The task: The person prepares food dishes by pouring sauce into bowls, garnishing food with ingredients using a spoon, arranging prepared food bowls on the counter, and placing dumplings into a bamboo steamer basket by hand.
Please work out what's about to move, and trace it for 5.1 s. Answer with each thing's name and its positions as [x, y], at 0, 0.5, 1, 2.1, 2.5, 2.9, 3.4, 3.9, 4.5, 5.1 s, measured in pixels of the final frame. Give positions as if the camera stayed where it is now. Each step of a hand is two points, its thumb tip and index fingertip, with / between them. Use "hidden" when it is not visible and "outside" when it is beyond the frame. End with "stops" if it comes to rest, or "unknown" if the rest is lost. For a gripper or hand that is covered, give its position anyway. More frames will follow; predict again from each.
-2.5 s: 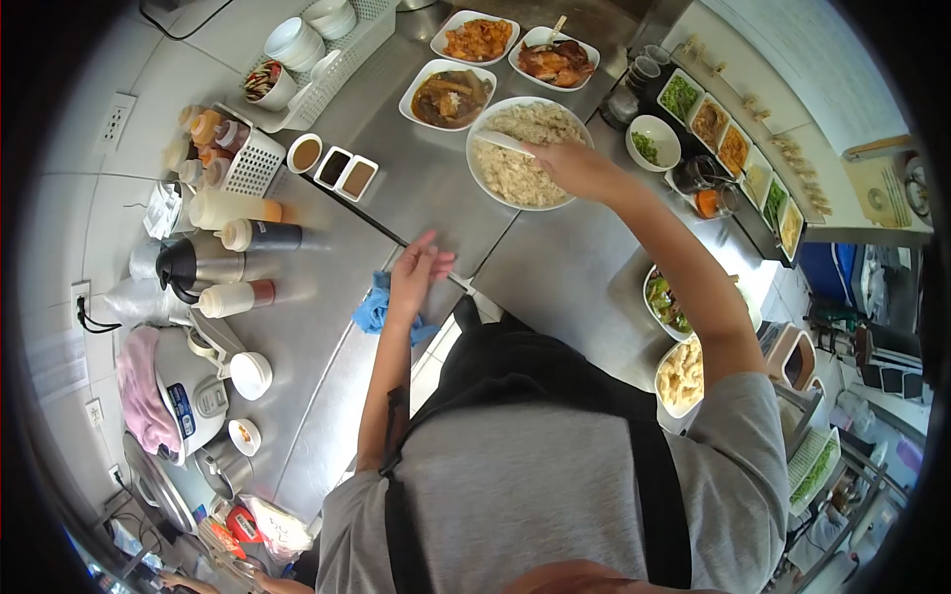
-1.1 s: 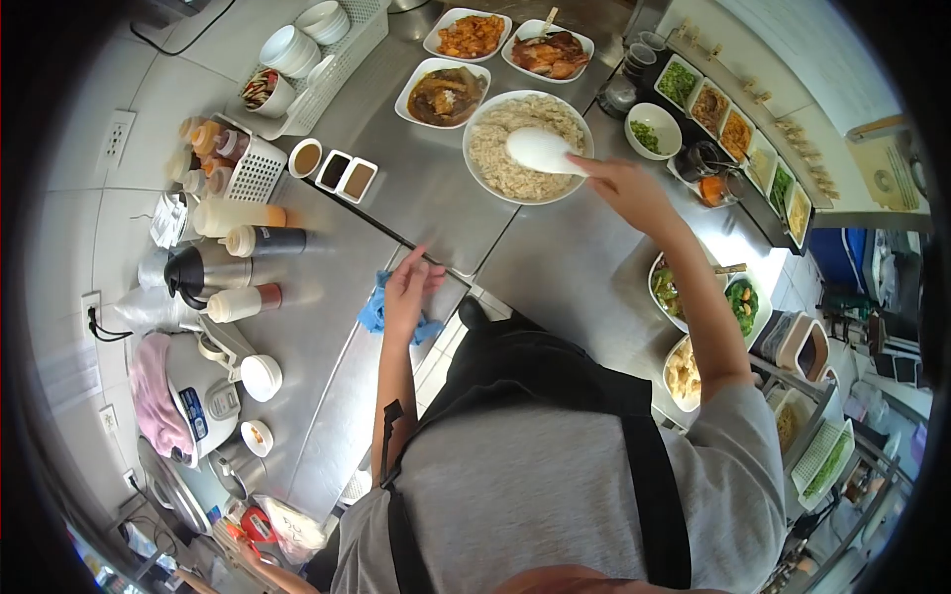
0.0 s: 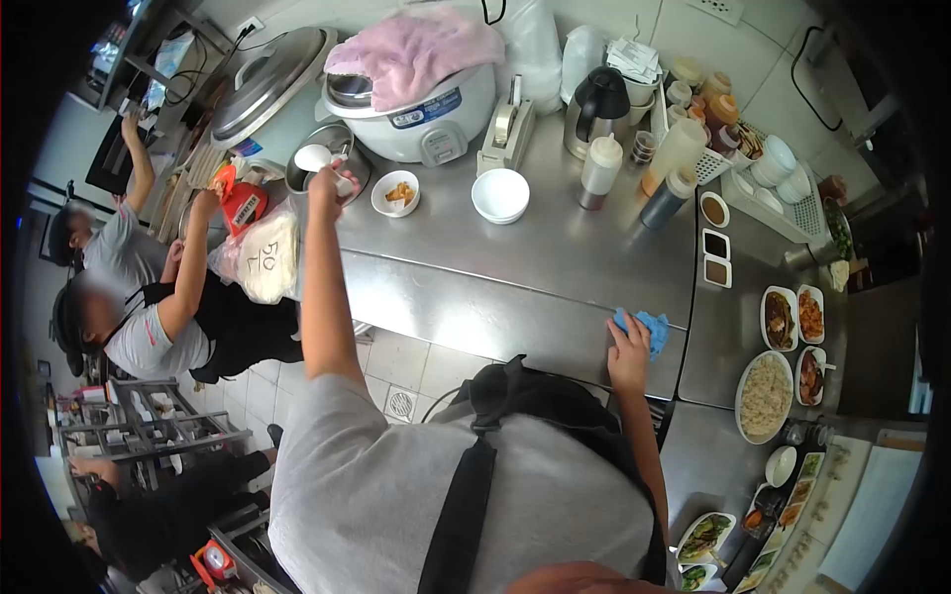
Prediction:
white rice paddle: [316, 159] [337, 155] hidden hidden hidden hidden hidden hidden hidden hidden
blue cleaning cloth: [645, 330] [610, 334] [366, 323] [690, 347] [687, 344] [685, 337] stops
small garnish spoon: hidden hidden hidden hidden [784, 525] [796, 526] [797, 438] [800, 414] [799, 436] [800, 439]
left hand: [328, 164]/[342, 162] [504, 242]/[509, 226] [363, 304]/[362, 298] [670, 334]/[679, 310] stops
right hand: [617, 345]/[612, 320] [605, 327]/[613, 314] [686, 418]/[695, 397] [794, 534]/[796, 529] [784, 532]/[783, 527] [791, 538]/[793, 530] [787, 464]/[787, 452] [795, 439]/[793, 426] [791, 460]/[791, 448] [787, 465]/[790, 454]

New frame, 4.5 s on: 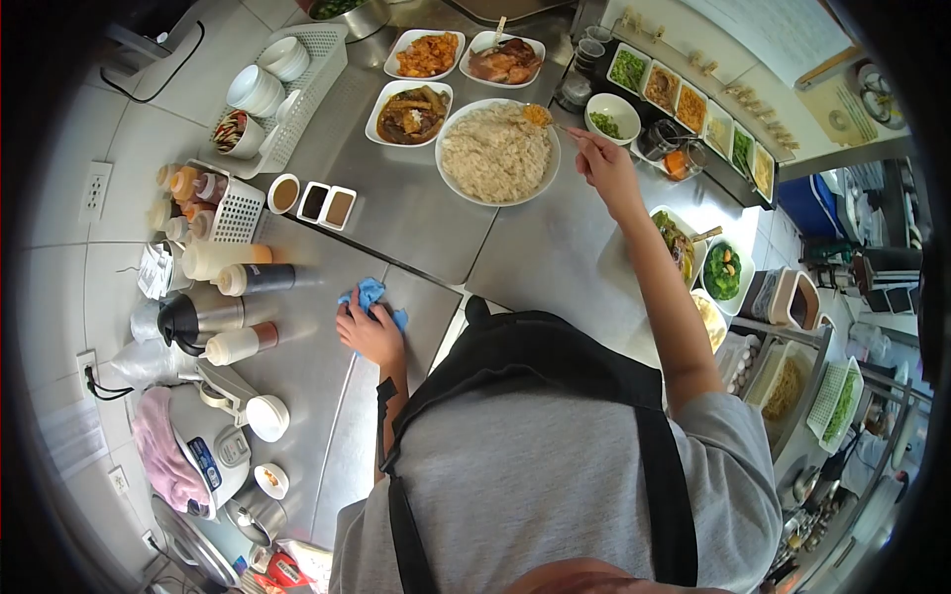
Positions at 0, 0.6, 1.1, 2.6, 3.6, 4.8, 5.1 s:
blue cleaning cloth: [371, 300] [370, 299] [372, 299] [371, 298] [389, 289] [572, 296] [584, 285]
small garnish spoon: [550, 122] [554, 124] [532, 130] [512, 135] [699, 111] hidden hidden
left hand: [373, 307]/[356, 291] [372, 307]/[354, 290] [372, 306]/[354, 290] [373, 305]/[354, 289] [388, 291]/[370, 272] [532, 284]/[542, 280] [504, 267]/[517, 264]
right hand: [582, 142]/[567, 136] [586, 153]/[575, 140] [567, 165]/[554, 147] [550, 167]/[536, 143] [707, 120]/[704, 119] [620, 334]/[642, 316] [604, 273]/[614, 277]

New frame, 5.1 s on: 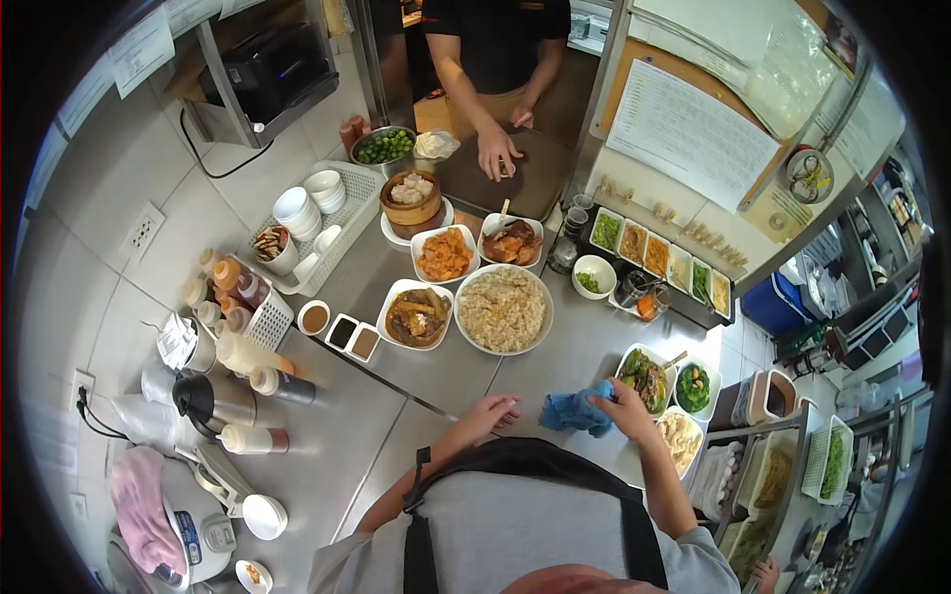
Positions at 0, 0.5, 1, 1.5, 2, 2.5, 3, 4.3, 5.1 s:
bamboo steamer basket: [410, 196] [410, 196] [410, 196] [417, 188] [415, 184] [410, 177] [386, 173] [343, 205] [343, 205]
white plate with brown pot of meat: [416, 221] [416, 221] [416, 221] [419, 216] [419, 212] [421, 204] [413, 202] [574, 361] [589, 348]
left hand: [511, 401]/[519, 400] [403, 321]/[424, 319] [374, 244]/[379, 249] [394, 226]/[393, 228] [391, 219]/[388, 216] [384, 210]/[384, 205] [377, 213]/[373, 208] [530, 371]/[526, 348] [548, 361]/[541, 325]
right hand: [592, 398]/[600, 401] [575, 402]/[586, 390] [568, 396]/[573, 388] [566, 393]/[570, 386] [568, 390]/[571, 385] [568, 390]/[571, 384] [569, 398]/[572, 385] [600, 398]/[609, 378] [603, 385]/[611, 371]

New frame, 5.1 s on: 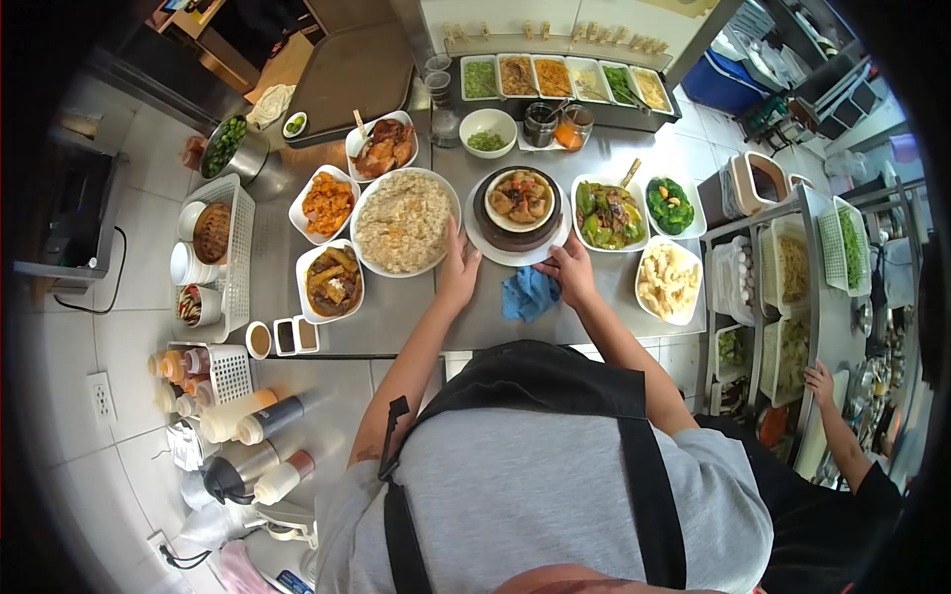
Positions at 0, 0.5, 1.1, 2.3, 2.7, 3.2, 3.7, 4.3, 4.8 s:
bamboo steamer basket: [212, 233] [212, 233] [207, 235] [230, 352] [238, 336] [231, 312] [247, 340] [350, 439] [347, 455]
pair of dumplings on plastic liner: hidden hidden hidden [226, 244] [221, 236] [191, 250] [180, 250] [251, 465] [313, 492]
single pale dumpling: hidden hidden hidden hidden hidden [203, 262] [219, 284] stops
single pale dumpling: hidden hidden hidden hidden hidden [201, 254] [225, 269] stops
left hand: [478, 251]/[450, 218] [487, 303]/[488, 284] [220, 263]/[218, 257] [242, 392]/[242, 377] [248, 376]/[248, 360] [239, 348]/[239, 333] [252, 380]/[255, 363] [348, 473]/[350, 458] [334, 491]/[338, 481]
right hand: [553, 248]/[557, 226] [536, 297]/[538, 283] [485, 261]/[477, 241] [237, 244]/[224, 232] [226, 236]/[227, 229] [191, 235]/[189, 236] [185, 238]/[184, 238] [273, 429]/[254, 426] [328, 461]/[307, 454]

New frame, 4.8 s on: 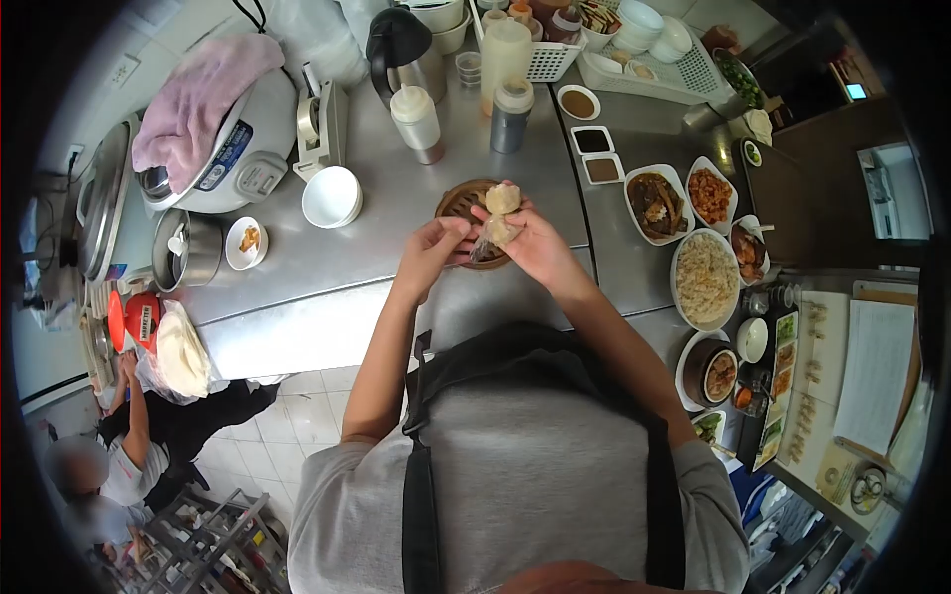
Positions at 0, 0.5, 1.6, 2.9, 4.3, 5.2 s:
pair of dumplings on plastic liner: [502, 214] [491, 215] [469, 208] [494, 221] stops
single pale dumpling: [618, 59] [618, 59] [618, 59] [618, 59] [620, 79] [496, 223]
single pale dumpling: [642, 71] [642, 71] [642, 71] [642, 71] [645, 161] [516, 257]
left hand: [463, 223]/[469, 226] [456, 229]/[452, 234] [466, 246]/[461, 235] [489, 164]/[490, 140] [613, 99]/[618, 71] [484, 267]/[495, 247]
right hand: [512, 219]/[505, 183] [491, 214]/[490, 189] [468, 219]/[471, 196] [647, 97]/[650, 91] [641, 175]/[648, 158] [640, 259]/[642, 254]

